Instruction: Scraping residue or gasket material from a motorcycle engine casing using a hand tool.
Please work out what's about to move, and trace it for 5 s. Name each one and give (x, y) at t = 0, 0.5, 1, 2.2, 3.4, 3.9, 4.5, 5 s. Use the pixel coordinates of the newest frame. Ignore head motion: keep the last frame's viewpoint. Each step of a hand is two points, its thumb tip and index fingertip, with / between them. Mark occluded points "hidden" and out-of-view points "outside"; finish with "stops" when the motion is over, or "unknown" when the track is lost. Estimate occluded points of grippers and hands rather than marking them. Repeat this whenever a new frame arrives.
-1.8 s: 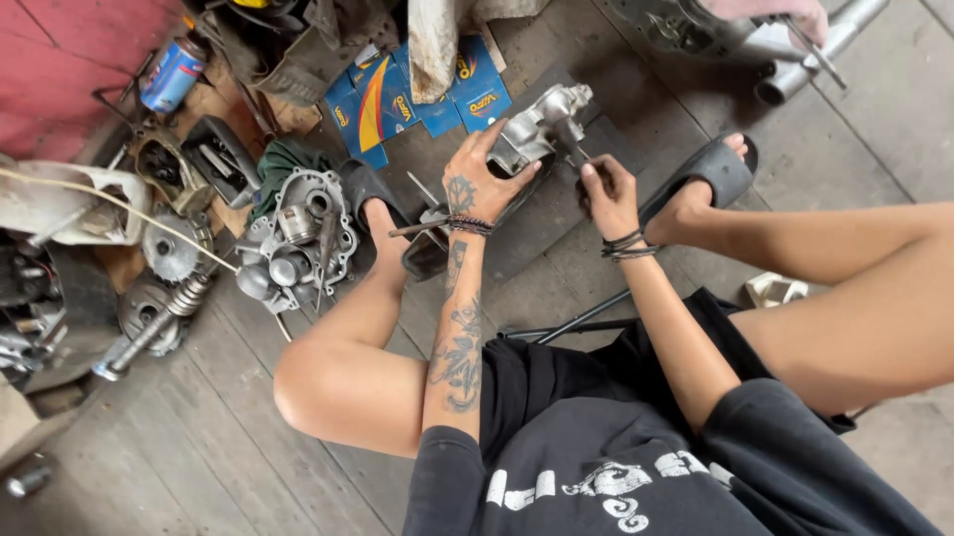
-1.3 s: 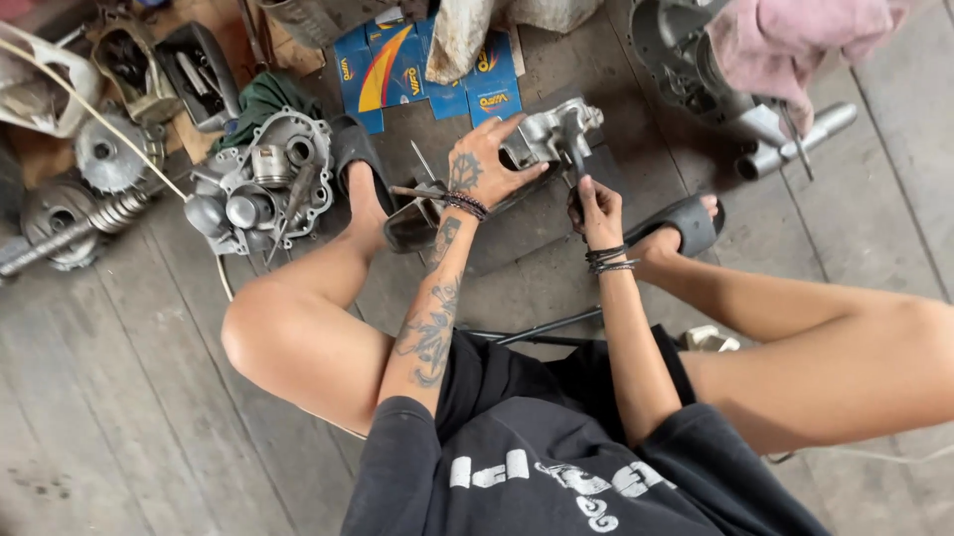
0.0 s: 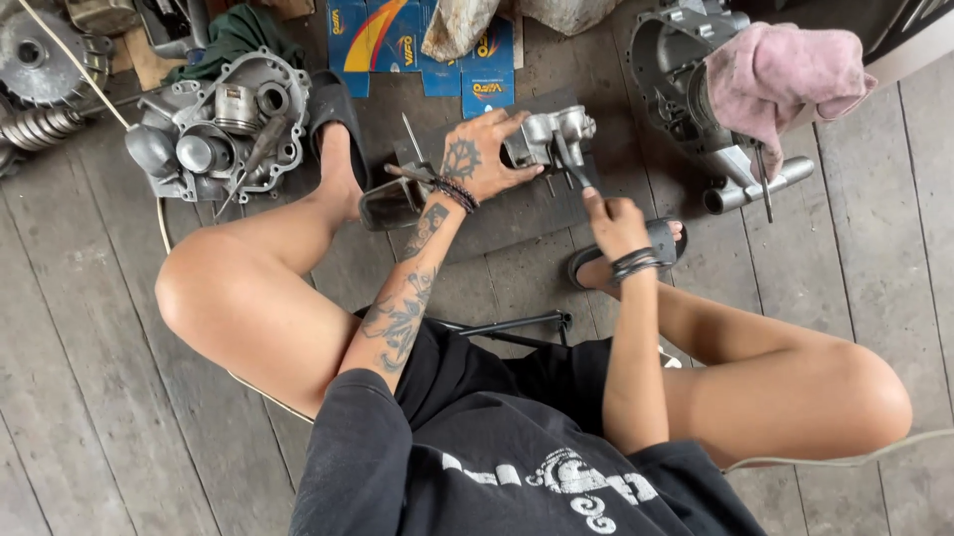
silver engine casing: (529, 146) (532, 146) (530, 145) (527, 148) (511, 185) (508, 195) (507, 188) (518, 187)
dark-handled wire brush: (575, 174) (566, 180) (564, 176) (568, 186) (651, 139) (640, 102) (612, 143) (584, 204)
left hand: (542, 168)/(526, 116) (544, 175)/(529, 118) (542, 170)/(528, 117) (539, 169)/(528, 116) (560, 221)/(552, 171) (573, 251)/(559, 209) (573, 249)/(559, 201) (577, 235)/(561, 183)
right hand: (586, 193)/(590, 220) (570, 203)/(561, 236) (566, 186)/(554, 224) (574, 205)/(577, 201) (642, 167)/(632, 167) (631, 93)/(636, 98) (616, 116)/(619, 126) (588, 228)/(591, 224)

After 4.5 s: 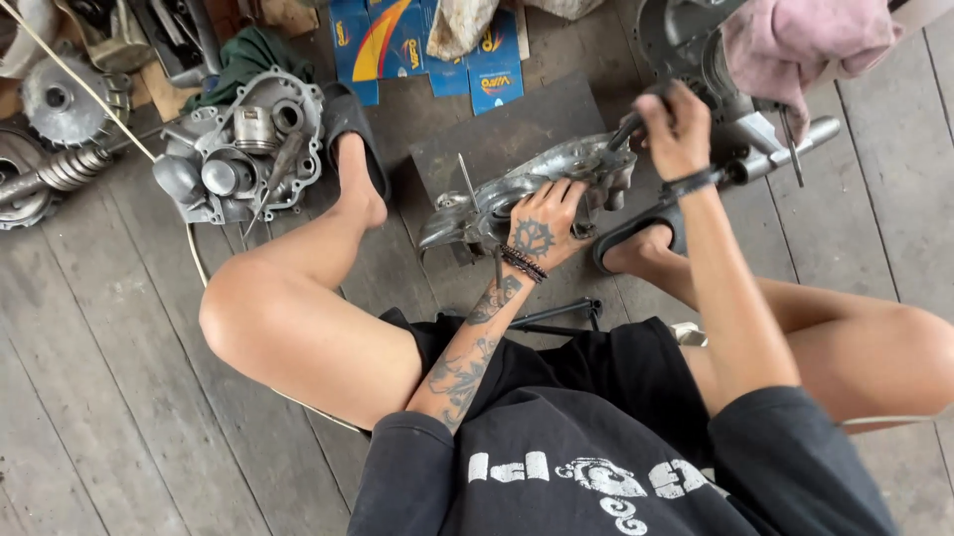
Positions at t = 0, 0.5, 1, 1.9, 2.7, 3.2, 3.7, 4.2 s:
silver engine casing: (529, 179) (540, 177) (551, 143) (551, 147) (549, 144) stops
dark-handled wire brush: (634, 122) (606, 188) (594, 146) (613, 146) (595, 144) (583, 193) (582, 184) (592, 180)
left hand: (601, 233)/(583, 187) (604, 219)/(584, 169) (572, 168)/(554, 120) (570, 175)/(553, 122) (565, 175)/(548, 121) (563, 172)/(546, 118) stops
right hand: (637, 94)/(639, 105) (613, 211)/(615, 207) (602, 167)/(585, 193) (617, 165)/(601, 193) (604, 158)/(592, 193) (588, 211)/(574, 243) (589, 200)/(577, 232) (598, 191)/(600, 220)

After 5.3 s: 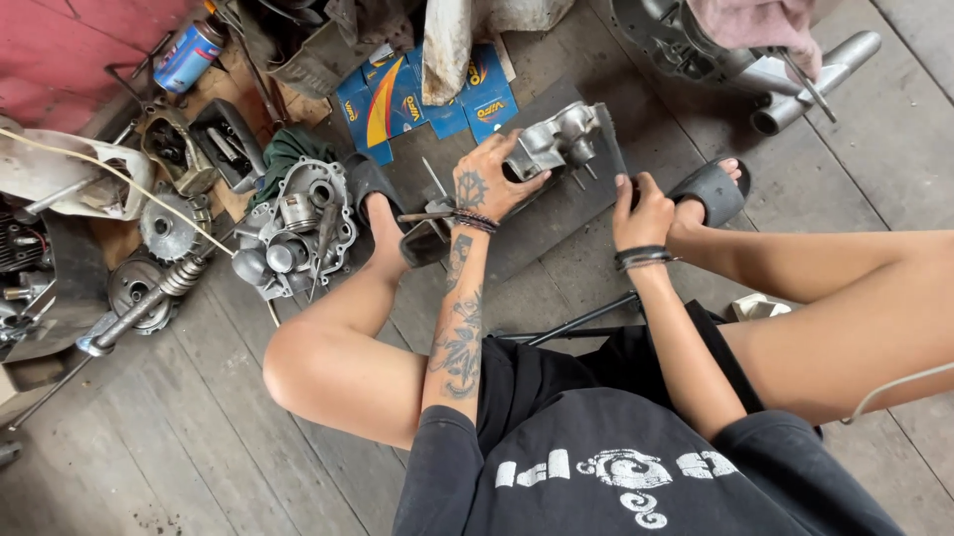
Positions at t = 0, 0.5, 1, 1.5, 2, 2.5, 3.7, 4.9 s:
dark-handled wire brush: (617, 159) (586, 183) (579, 189) (573, 192) (575, 184) (587, 192) (603, 177) (594, 180)
left hand: (547, 176)/(520, 134) (548, 174)/(522, 133) (519, 143)/(524, 131) (505, 145)/(524, 132) (535, 152)/(527, 137) (527, 145)/(529, 135) stops
right hand: (621, 176)/(632, 177) (601, 201)/(596, 204) (591, 201)/(590, 212) (588, 205)/(587, 209) (590, 200)/(576, 175) (603, 211)/(595, 197) (576, 173)/(585, 173) (574, 175)/(592, 175)

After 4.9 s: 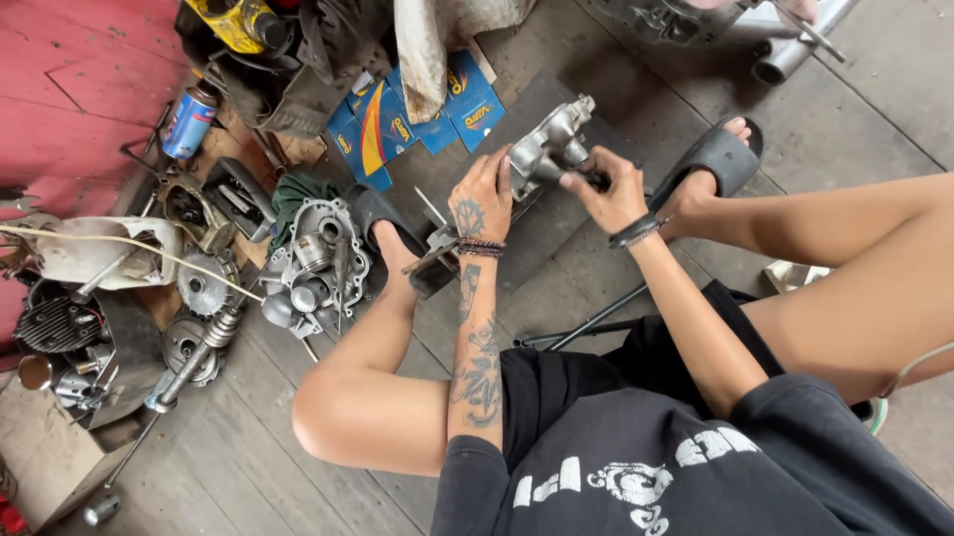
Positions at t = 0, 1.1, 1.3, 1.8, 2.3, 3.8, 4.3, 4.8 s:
dark-handled wire brush: (586, 177) (586, 179) (579, 183) (582, 187) (583, 186) (614, 165) (618, 129) (660, 116)
left hand: (507, 158)/(508, 148) (507, 158)/(509, 147) (507, 158)/(510, 147) (505, 158)/(506, 147) (504, 157)/(505, 146) (533, 172)/(508, 145) (548, 179)/(509, 138) (543, 179)/(506, 139)
right hand: (564, 176)/(583, 173) (568, 183)/(587, 176) (571, 185)/(586, 183) (571, 187)/(587, 185) (568, 185)/(587, 184) (602, 168)/(616, 159) (589, 150)/(590, 140) (631, 120)/(642, 118)

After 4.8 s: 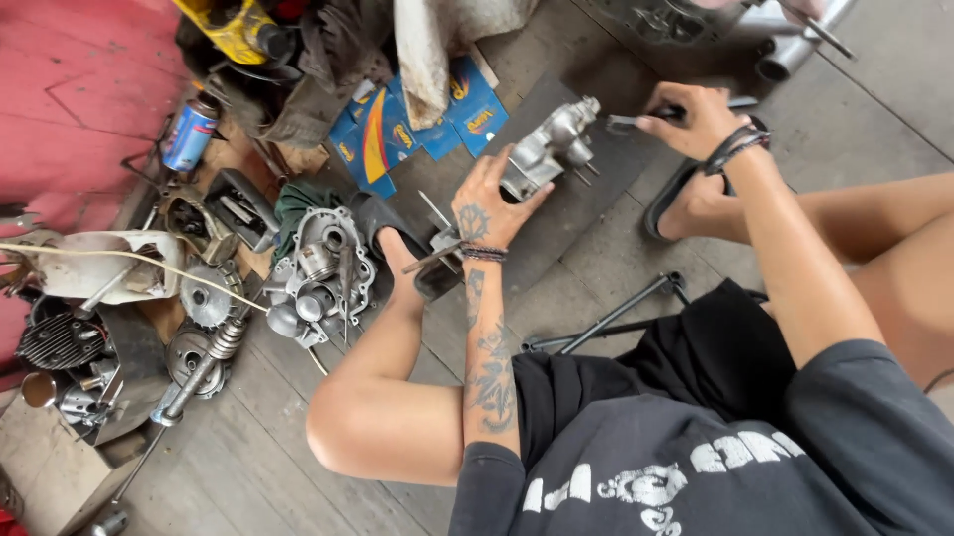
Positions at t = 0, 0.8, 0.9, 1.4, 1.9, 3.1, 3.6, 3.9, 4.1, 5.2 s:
dark-handled wire brush: (668, 115) (628, 105) (632, 106) (617, 107) (636, 118) (553, 217) stops
left hand: (552, 182)/(513, 143) (557, 186)/(517, 147) (556, 184)/(516, 145) (555, 182)/(515, 142) (557, 182)/(519, 143) (540, 184)/(501, 146) (546, 185)/(505, 149) (553, 179)/(522, 129) (545, 169)/(509, 123) (568, 179)/(525, 141)
right hand: (639, 119)/(649, 117) (602, 111)/(607, 118) (604, 113)/(610, 119) (595, 114)/(603, 125) (618, 114)/(632, 124) (556, 229)/(552, 231) (554, 230)/(568, 215) (500, 188)/(493, 182) (427, 171)/(431, 156) (530, 246)/(533, 246)

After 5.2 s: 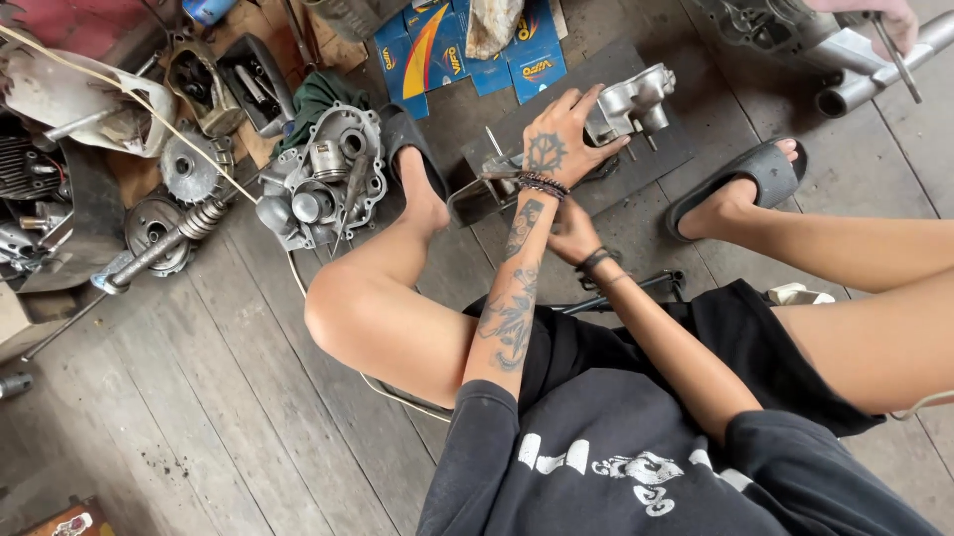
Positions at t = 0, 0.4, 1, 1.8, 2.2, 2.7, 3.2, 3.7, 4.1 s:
silver engine casing: (604, 127) (598, 112) (601, 102) stops
thin metal scraper blade: hidden hidden (600, 178) (685, 135) (643, 161) (665, 146) stops
left hand: (631, 137)/(601, 86) (621, 130)/(591, 79) (618, 125)/(589, 75) stops
right hand: (569, 196)/(572, 197) (515, 207)/(536, 219) (618, 201)/(624, 199) (700, 138)/(691, 135) (655, 180)/(643, 155) (670, 150)/(668, 149) (661, 160)/(664, 150) (668, 150)/(666, 144) (676, 144)/(672, 142)

